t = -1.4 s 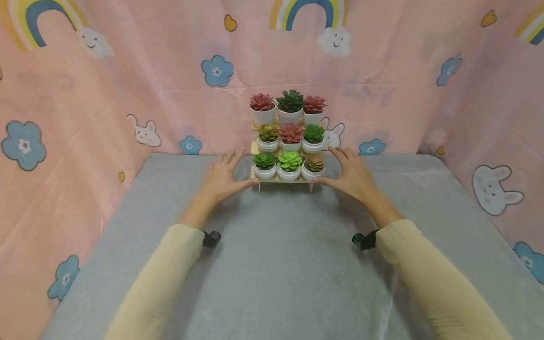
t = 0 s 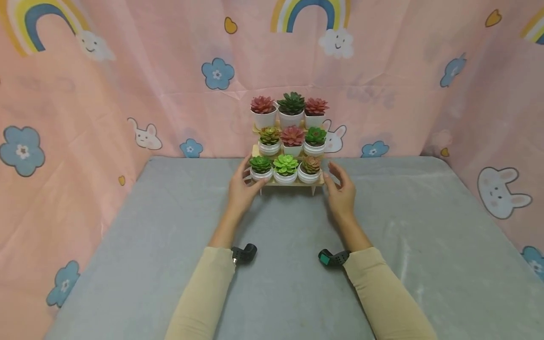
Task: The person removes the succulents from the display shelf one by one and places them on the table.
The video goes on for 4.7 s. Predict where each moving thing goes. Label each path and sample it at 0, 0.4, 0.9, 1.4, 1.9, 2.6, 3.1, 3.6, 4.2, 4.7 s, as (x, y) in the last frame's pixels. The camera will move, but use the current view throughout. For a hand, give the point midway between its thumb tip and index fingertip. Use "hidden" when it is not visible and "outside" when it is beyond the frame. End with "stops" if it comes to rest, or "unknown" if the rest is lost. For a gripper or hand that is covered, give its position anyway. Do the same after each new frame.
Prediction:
small dark green succulent in round white pot: (261, 169) (262, 169) (256, 169) (240, 161) (239, 152) (242, 159) stops
left hand: (267, 166) (271, 168) (265, 168) (249, 160) (248, 152) (250, 158) (250, 160) (247, 152) (266, 148) (282, 158)

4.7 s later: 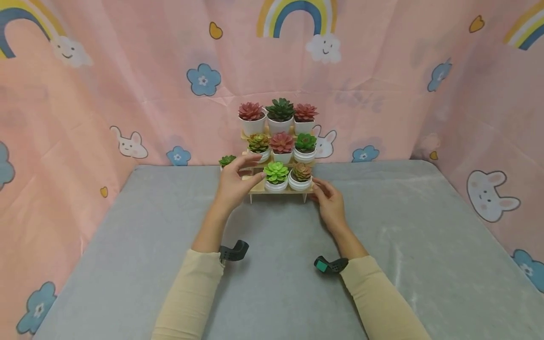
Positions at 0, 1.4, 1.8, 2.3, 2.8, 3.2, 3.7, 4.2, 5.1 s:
lime green succulent in round white pot: (276, 177) (276, 177) (275, 177) (271, 172) (252, 162) (229, 152) (211, 146) (209, 151) (209, 162)
left hand: (271, 165) (287, 177) (286, 177) (281, 172) (261, 163) (239, 152) (221, 147) (219, 151) (218, 160)

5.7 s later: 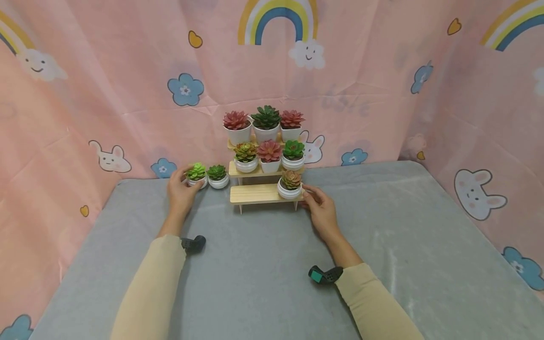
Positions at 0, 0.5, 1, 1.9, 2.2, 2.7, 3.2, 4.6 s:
orange-brown succulent in round white pot: (290, 184) (290, 184) (290, 184) (290, 184) (290, 184) (290, 184) (290, 185) (276, 186)
left hand: (207, 173) (207, 173) (205, 167) (246, 158) (264, 161) (284, 171) (296, 179) (285, 185)

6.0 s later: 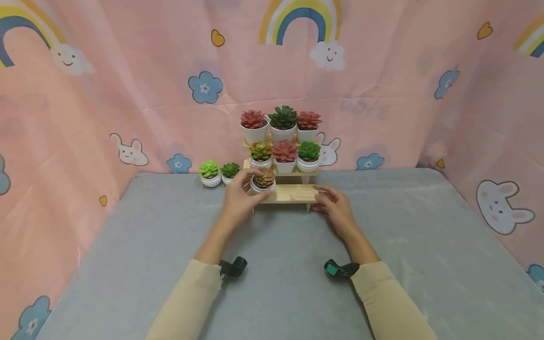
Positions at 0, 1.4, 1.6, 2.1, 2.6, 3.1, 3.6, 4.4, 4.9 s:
orange-brown succulent in round white pot: (264, 181) (195, 156) (190, 159) (189, 161) (187, 167) (190, 174) stops
left hand: (274, 183) (207, 157) (202, 159) (200, 160) (198, 166) (200, 171) (200, 173) (199, 153) (222, 144)

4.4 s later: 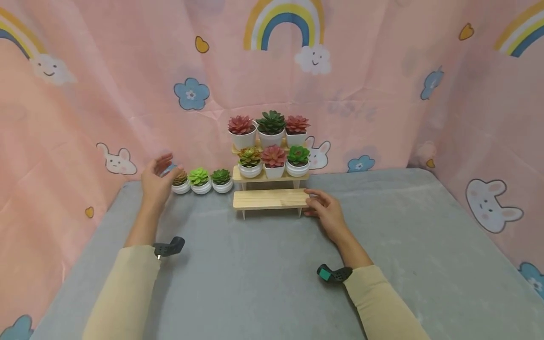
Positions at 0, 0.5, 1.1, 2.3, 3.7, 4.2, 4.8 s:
olive yellow succulent in round white pot: (250, 162) (250, 162) (250, 162) (250, 162) (237, 168) (222, 173) (214, 183)
left hand: (186, 160) (209, 150) (240, 146) (261, 158) (250, 165) (234, 170) (226, 181)

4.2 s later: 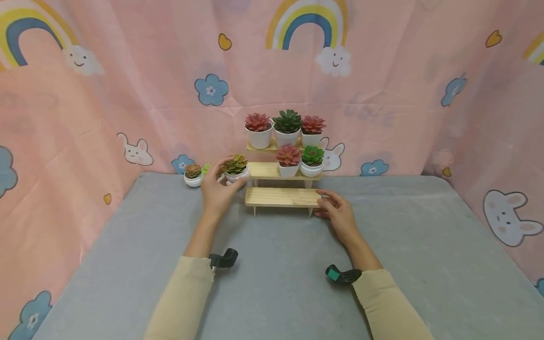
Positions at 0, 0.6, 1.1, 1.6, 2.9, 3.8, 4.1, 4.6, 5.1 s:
olive yellow succulent in round white pot: (236, 169) (228, 179) (229, 187) (233, 192) stops
left hand: (248, 167) (240, 178) (240, 185) (242, 190) (243, 190) (261, 159) (280, 154) (299, 154) (302, 157)

